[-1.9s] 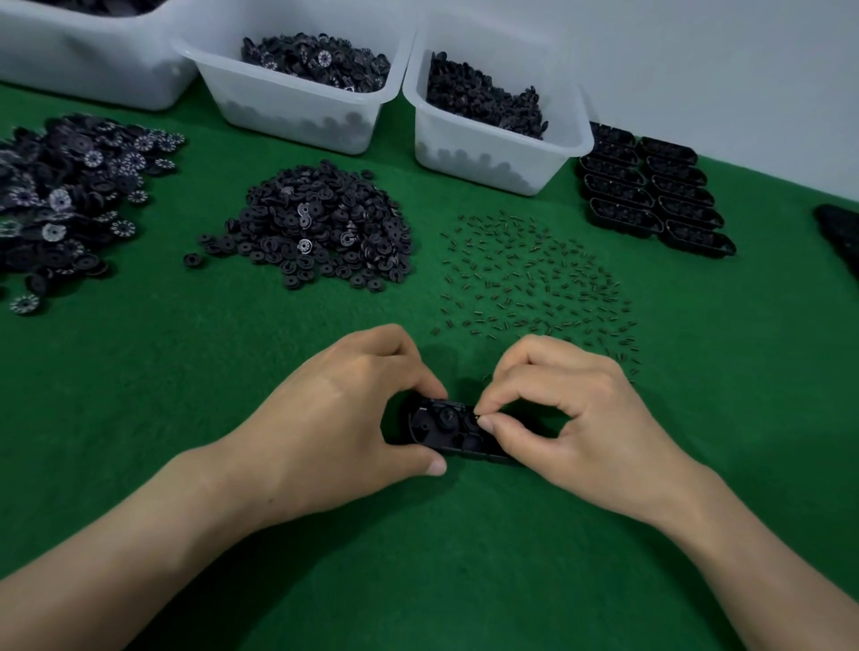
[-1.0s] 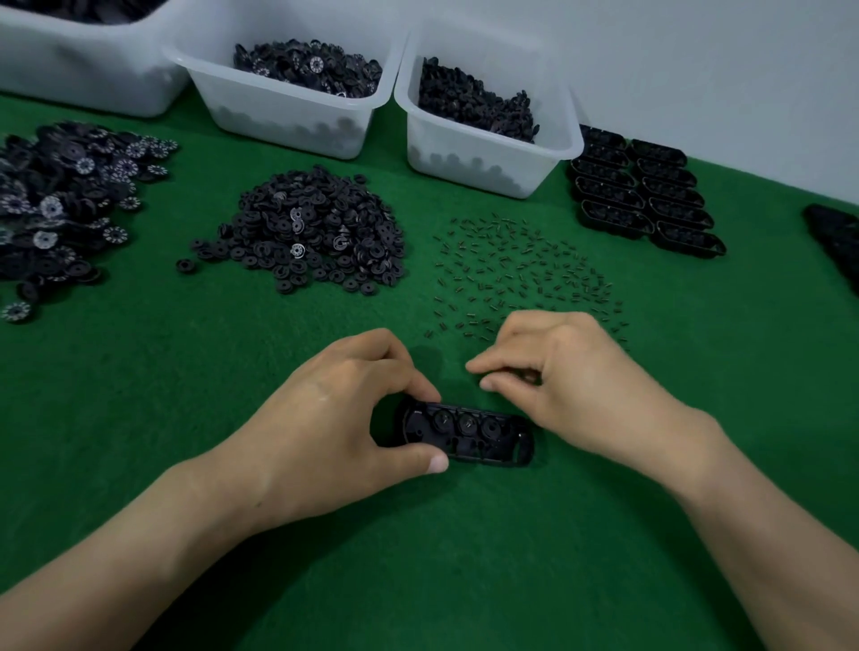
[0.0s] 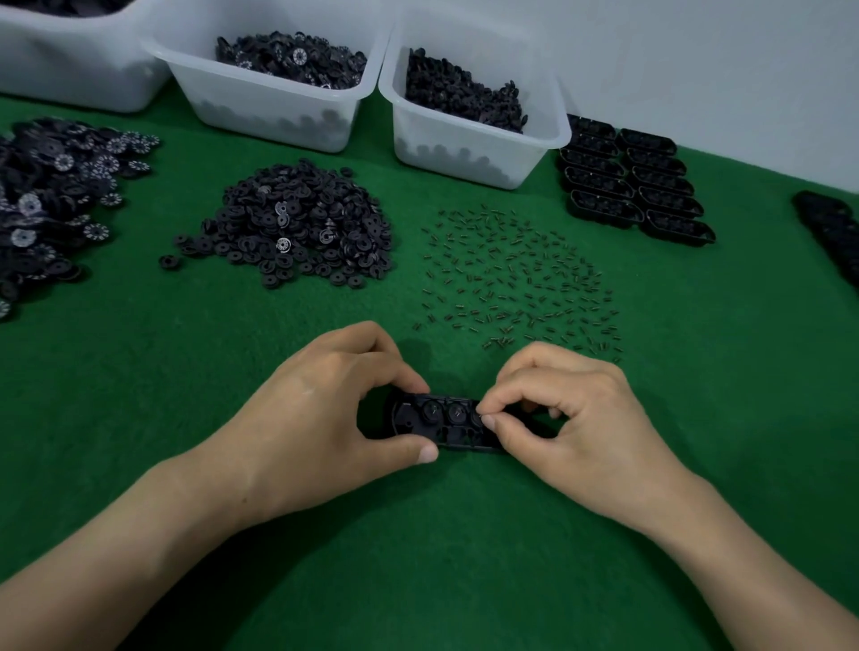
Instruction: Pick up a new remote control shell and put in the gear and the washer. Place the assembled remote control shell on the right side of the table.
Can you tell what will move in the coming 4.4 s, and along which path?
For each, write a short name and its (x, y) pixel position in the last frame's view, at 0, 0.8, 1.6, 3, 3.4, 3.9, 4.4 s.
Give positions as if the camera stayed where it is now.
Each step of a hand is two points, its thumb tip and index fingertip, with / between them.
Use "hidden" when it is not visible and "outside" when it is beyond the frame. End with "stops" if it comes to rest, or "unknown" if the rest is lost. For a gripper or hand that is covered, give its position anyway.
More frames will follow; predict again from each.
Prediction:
black plastic remote shell: (456, 423) (491, 407) (687, 254) hidden hidden hidden hidden
left hand: (451, 459)/(439, 404) (486, 441)/(473, 365) (646, 242)/(638, 229) outside outside outside outside
right hand: (487, 418)/(477, 420) (522, 438)/(518, 430) (715, 274)/(712, 275) (13, 321)/outside outside outside (2, 298)/(21, 301)

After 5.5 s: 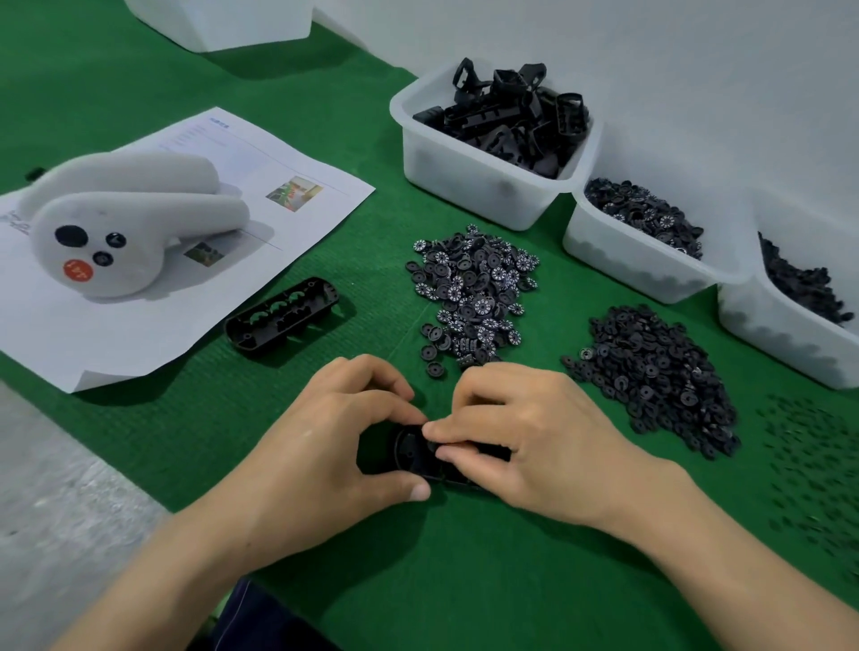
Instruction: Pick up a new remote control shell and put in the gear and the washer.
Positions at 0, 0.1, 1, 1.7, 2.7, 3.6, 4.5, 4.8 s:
black plastic remote shell: (443, 459) (441, 458) (451, 465) (451, 465) (455, 468) (466, 475) (635, 514) (634, 508)
small black numbered gear: hidden hidden (440, 443) (434, 445) (436, 445) (437, 446) (567, 490) (568, 489)
small black washer: hidden hidden hidden hidden hidden hidden (566, 378) (579, 443)
left hand: (441, 501)/(439, 436) (441, 502)/(438, 435) (441, 497)/(440, 424) (443, 495)/(442, 425) (443, 497)/(441, 423) (444, 498)/(443, 422) (594, 545)/(581, 460) (599, 540)/(576, 465)
right hand: (438, 451)/(427, 436) (439, 454)/(432, 444) (465, 443)/(454, 430) (465, 464)/(456, 453) (490, 461)/(479, 446) (503, 456)/(481, 435) (557, 378)/(545, 358) (576, 447)/(564, 426)

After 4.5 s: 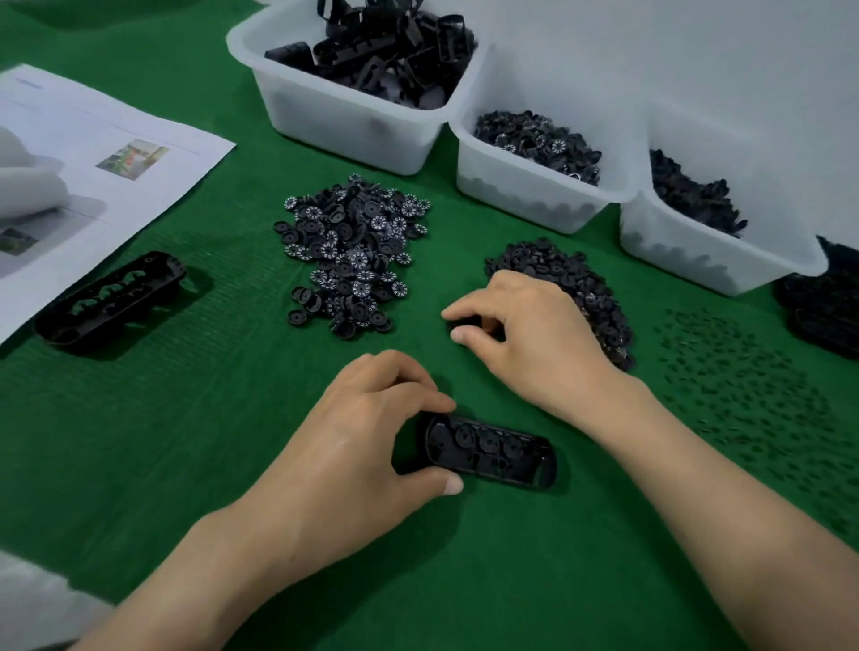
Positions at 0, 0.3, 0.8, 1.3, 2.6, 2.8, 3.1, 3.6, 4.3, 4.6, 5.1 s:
black plastic remote shell: (489, 451) (485, 448) (477, 453) (487, 452) (481, 452) (482, 451) (488, 452) (486, 448) (487, 450) (494, 454) (760, 590)
small black washer: (455, 323) (459, 387) (462, 410) (464, 435) (464, 435) (464, 435) (465, 435) (464, 433) (465, 434) (473, 438) (734, 563)
left hand: (474, 487)/(466, 404) (474, 482)/(460, 410) (471, 482)/(462, 421) (475, 483)/(461, 414) (475, 482)/(461, 418) (477, 481)/(461, 415) (478, 483)/(461, 416) (472, 480)/(460, 414) (479, 480)/(462, 415) (481, 485)/(467, 414) (771, 628)/(709, 525)
right hand: (444, 325)/(433, 306) (458, 392)/(444, 372) (465, 432)/(453, 423) (459, 318)/(454, 305) (489, 449)/(478, 439) (493, 446)/(483, 439) (477, 318)/(462, 304) (452, 337)/(447, 314) (513, 453)/(503, 437) (586, 412)/(563, 389) outside

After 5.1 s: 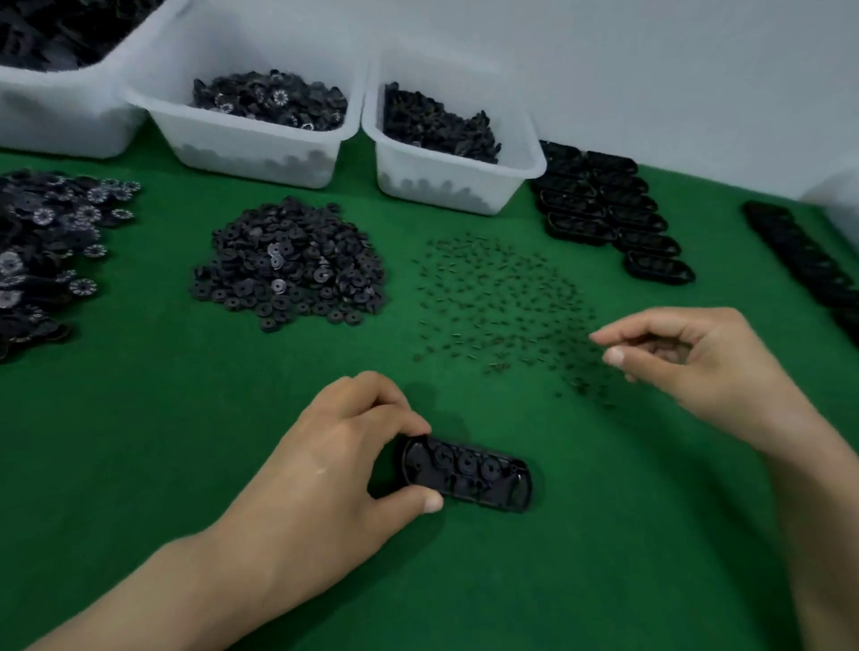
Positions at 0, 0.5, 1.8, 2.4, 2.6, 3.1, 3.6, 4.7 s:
black plastic remote shell: (466, 474) (593, 453) (600, 449) (600, 449) (600, 449) (585, 443) (592, 450) (609, 444)
small black washer: (444, 458) (572, 439) hidden (572, 438) (571, 438) (568, 439) (566, 439) (588, 431)
left hand: (458, 506)/(446, 430) (594, 483)/(555, 420) (641, 395)/(609, 380) (590, 401)/(577, 374) (587, 479)/(566, 398) (580, 474)/(558, 425) (578, 476)/(554, 428) (648, 415)/(614, 405)
right hand: (599, 358)/(590, 344) (609, 404)/(613, 409) (628, 398)/(627, 385) (579, 403)/(587, 404) (567, 434)/(566, 435) (564, 434)/(561, 440) (564, 392)/(549, 380) (610, 389)/(607, 377)

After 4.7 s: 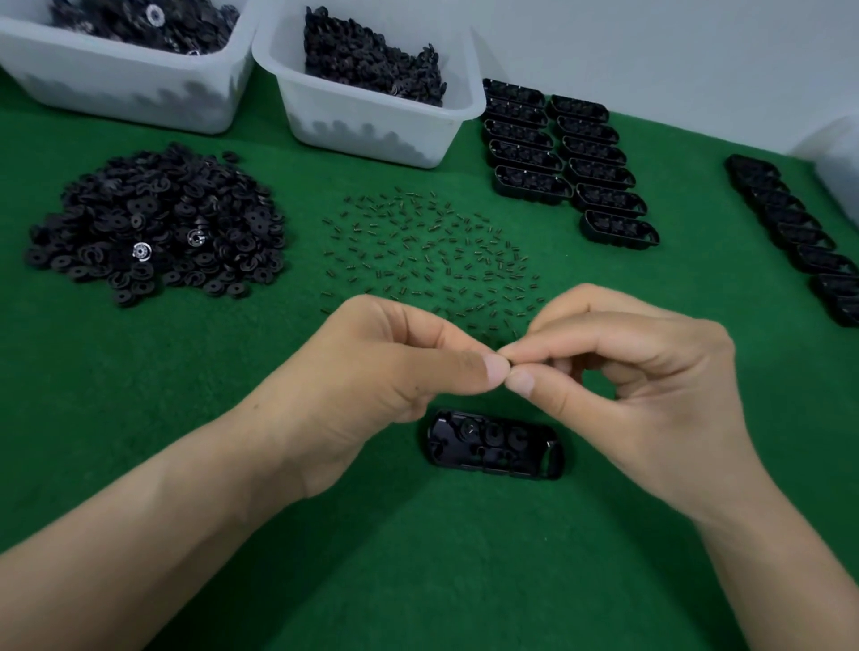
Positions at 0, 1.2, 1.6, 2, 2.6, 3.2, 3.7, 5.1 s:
black plastic remote shell: (494, 446) (487, 445) (492, 445) (493, 446) (493, 446) (495, 447) (495, 448) (638, 126)
left hand: (538, 412)/(509, 396) (484, 479)/(478, 411) (482, 479)/(475, 412) (481, 480)/(476, 420) (481, 480)/(473, 421) (481, 478)/(475, 418) (479, 483)/(471, 418) outside/(624, 98)
right hand: (506, 377)/(502, 361) (500, 436)/(490, 437) (472, 372)/(472, 379) (528, 446)/(522, 450) (533, 436)/(529, 443) (541, 428)/(529, 424) (525, 487)/(542, 473) (654, 139)/(649, 139)

